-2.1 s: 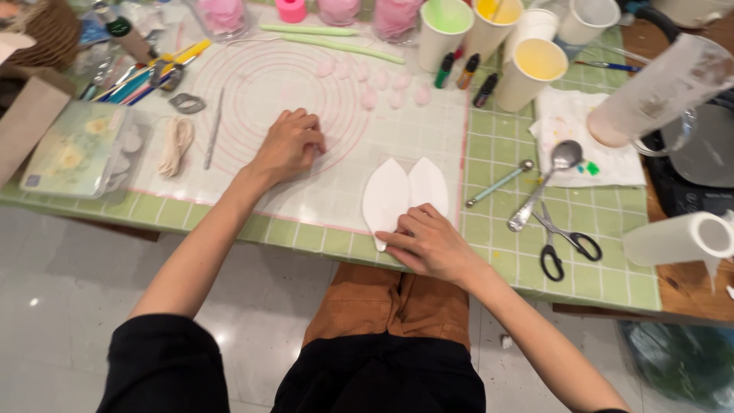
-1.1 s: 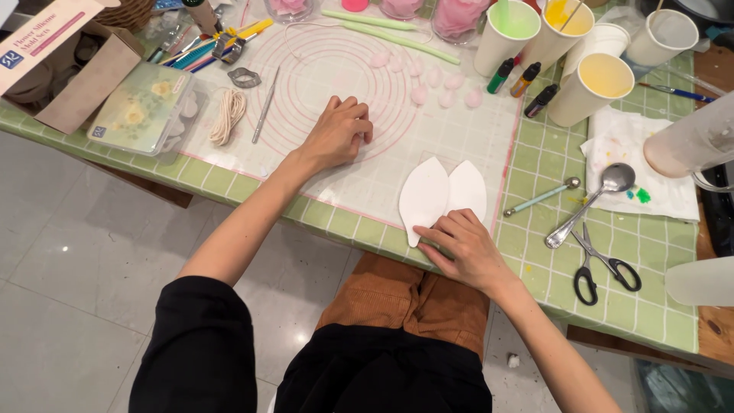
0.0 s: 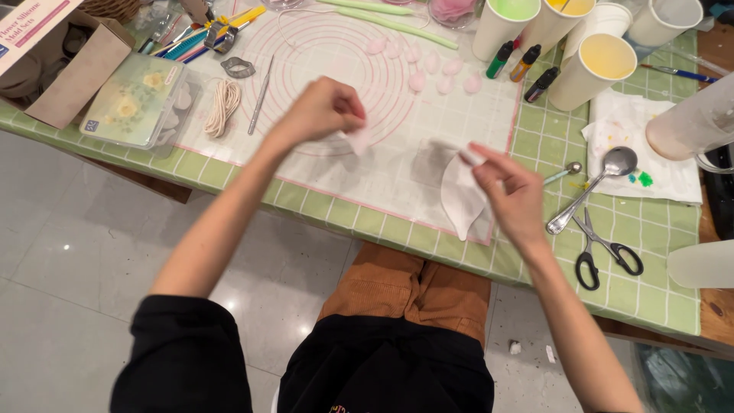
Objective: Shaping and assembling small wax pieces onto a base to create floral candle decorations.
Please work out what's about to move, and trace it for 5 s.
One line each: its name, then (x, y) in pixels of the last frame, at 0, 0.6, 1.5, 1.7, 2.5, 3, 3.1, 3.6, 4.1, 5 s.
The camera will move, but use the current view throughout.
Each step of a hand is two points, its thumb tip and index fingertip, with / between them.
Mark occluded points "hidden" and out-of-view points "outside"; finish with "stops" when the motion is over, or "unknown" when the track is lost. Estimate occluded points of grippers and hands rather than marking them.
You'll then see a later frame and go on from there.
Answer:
white leaf-shaped silicone mold half: (470, 158) (506, 125) (491, 147) (488, 151) (493, 143) (503, 137) (504, 137) (498, 140) stops
thin pink wax petal: (358, 140) (457, 203) (460, 201) (459, 202) (457, 188) (454, 184) (455, 184) (454, 181) (452, 187) (458, 183)
left hand: (358, 125)/(358, 121) (462, 192)/(460, 190) (462, 193)/(455, 187) (460, 191)/(455, 190) (444, 166)/(443, 148) (446, 199)/(454, 174) (447, 199)/(454, 172) (451, 200)/(457, 170) (453, 176)/(452, 172) (456, 173)/(454, 171)
right hand: (473, 171)/(471, 150) (507, 168)/(514, 137) (493, 188)/(498, 159) (473, 215)/(489, 162) (455, 230)/(491, 154) (475, 217)/(507, 144) (475, 217)/(507, 144) (472, 218)/(499, 148) (469, 219)/(492, 153) (475, 214)/(497, 151)

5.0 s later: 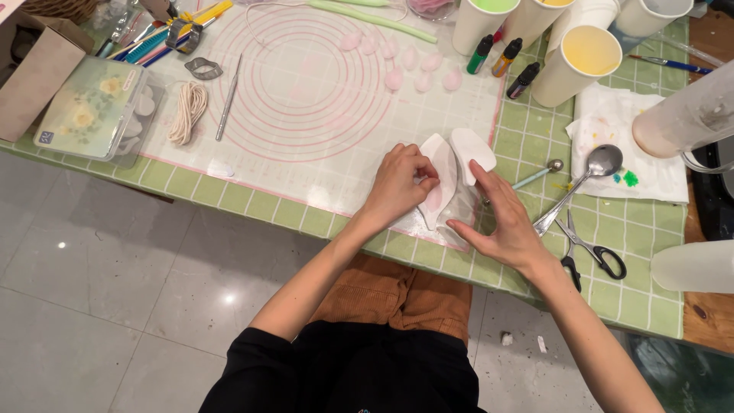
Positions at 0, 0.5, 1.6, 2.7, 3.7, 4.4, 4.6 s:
white leaf-shaped silicone mold half: (471, 153) (463, 163) (439, 180) (437, 169) (441, 170) (440, 167) (440, 161)
white leaf-shaped silicone mold half: (440, 180) (440, 180) (432, 220) hidden hidden (454, 205) (454, 196)
left hand: (434, 182)/(432, 180) (428, 156)/(430, 154) (423, 175)/(417, 162) (440, 225)/(441, 206) (432, 228)/(434, 213) (425, 199)/(436, 196) (424, 197)/(431, 193)
right hand: (452, 227)/(473, 163) (447, 233)/(464, 173) (448, 231)/(442, 204) (446, 232)/(446, 211) (449, 220)/(448, 207) (444, 224)/(453, 191) (449, 204)/(447, 193)

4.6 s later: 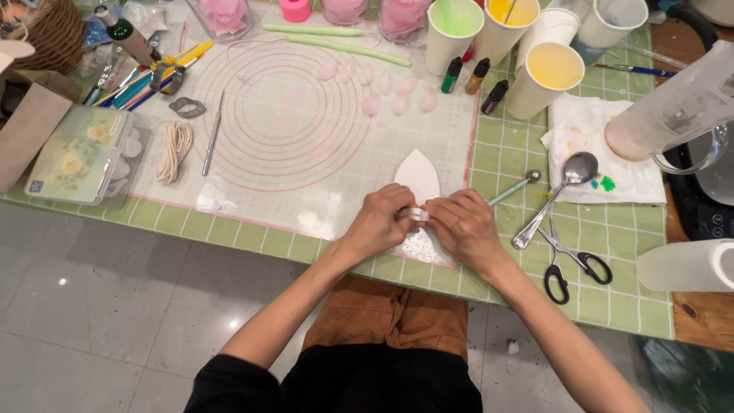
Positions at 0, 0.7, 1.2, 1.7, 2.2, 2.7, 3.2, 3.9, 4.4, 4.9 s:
left hand: (405, 216)/(411, 212) (415, 232)/(413, 206) (407, 210)/(413, 202) (403, 209)/(408, 203) (401, 211)/(407, 200) (398, 203)/(405, 200) (414, 226)/(411, 194) (412, 210)/(408, 198) (402, 206)/(413, 193) (411, 219)/(413, 197)
right hand: (431, 220)/(427, 210) (431, 217)/(429, 204) (428, 222)/(428, 202) (435, 214)/(428, 202) (437, 212)/(429, 197) (436, 210)/(428, 197) (434, 209)/(427, 196) (434, 208)/(419, 191) (439, 206)/(420, 191) (440, 206)/(418, 192)

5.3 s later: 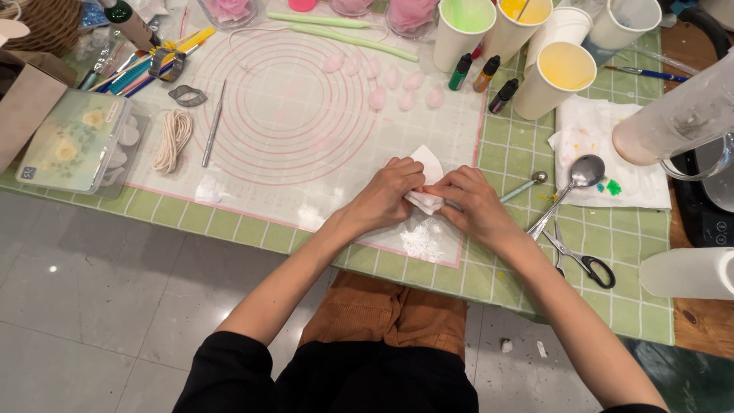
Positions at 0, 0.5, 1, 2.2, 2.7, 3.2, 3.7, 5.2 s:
white leaf-shaped silicone mold half: (423, 205) (421, 203) (422, 202) (425, 199) (429, 200) (430, 192) (430, 198) (427, 192)
left hand: (409, 197)/(417, 192) (415, 206)/(412, 194) (409, 201)/(418, 192) (413, 201)/(415, 193) (420, 201)/(420, 195) (422, 193)/(429, 186) (430, 204)/(426, 192) (418, 198)/(431, 175)
right hand: (441, 215)/(424, 189) (440, 206)/(435, 189) (443, 203)/(433, 187) (438, 205)/(433, 189) (442, 207)/(430, 192) (446, 199)/(432, 187) stops

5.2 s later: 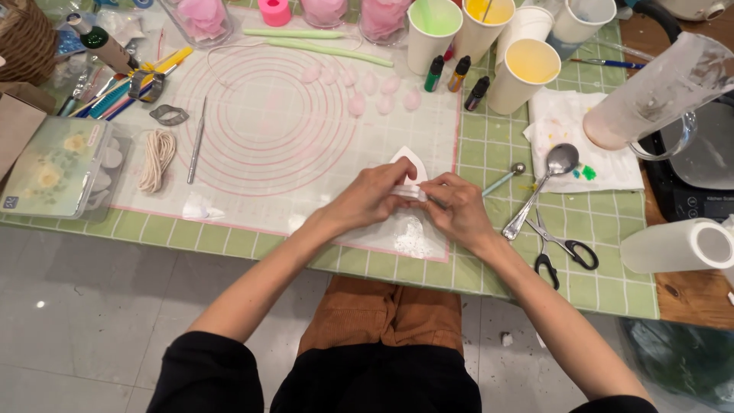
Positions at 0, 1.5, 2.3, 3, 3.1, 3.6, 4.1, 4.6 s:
left hand: (401, 201)/(410, 178) (403, 205)/(405, 176) (398, 195)/(398, 169) (396, 197)/(400, 171) (398, 205)/(395, 177) (404, 206)/(403, 199) (407, 200)/(396, 193) (412, 210)/(407, 198)
right hand: (424, 202)/(415, 192) (416, 197)/(417, 184) (413, 196)/(415, 184) (418, 200)/(417, 190) (420, 201)/(419, 190) (422, 207)/(413, 197) (434, 215)/(419, 222) (444, 193)/(406, 209)

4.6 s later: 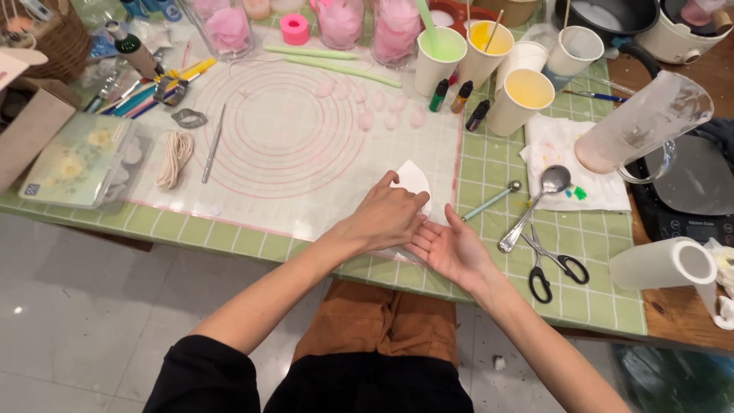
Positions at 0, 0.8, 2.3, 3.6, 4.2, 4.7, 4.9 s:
white leaf-shaped silicone mold half: (413, 180) (404, 171) (362, 212) stops
thin pink wax petal: hidden (412, 210) (414, 214) (540, 246) (537, 243) (568, 253) (572, 260)
mint-handled metal ball tool: (489, 203) (489, 203) (489, 203) (469, 167) (518, 234) (549, 246) (555, 251)
left hand: (419, 217)/(414, 206) (421, 181)/(411, 184) (407, 229)/(407, 219) (455, 183)/(453, 179) (503, 240)/(492, 239) (532, 250)/(527, 244) (537, 257)/(529, 252)
right hand: (448, 204)/(411, 218) (423, 227)/(406, 216) (422, 236)/(408, 217) (606, 231)/(547, 188) (599, 224)/(554, 187) (640, 241)/(579, 193) (643, 251)/(589, 205)

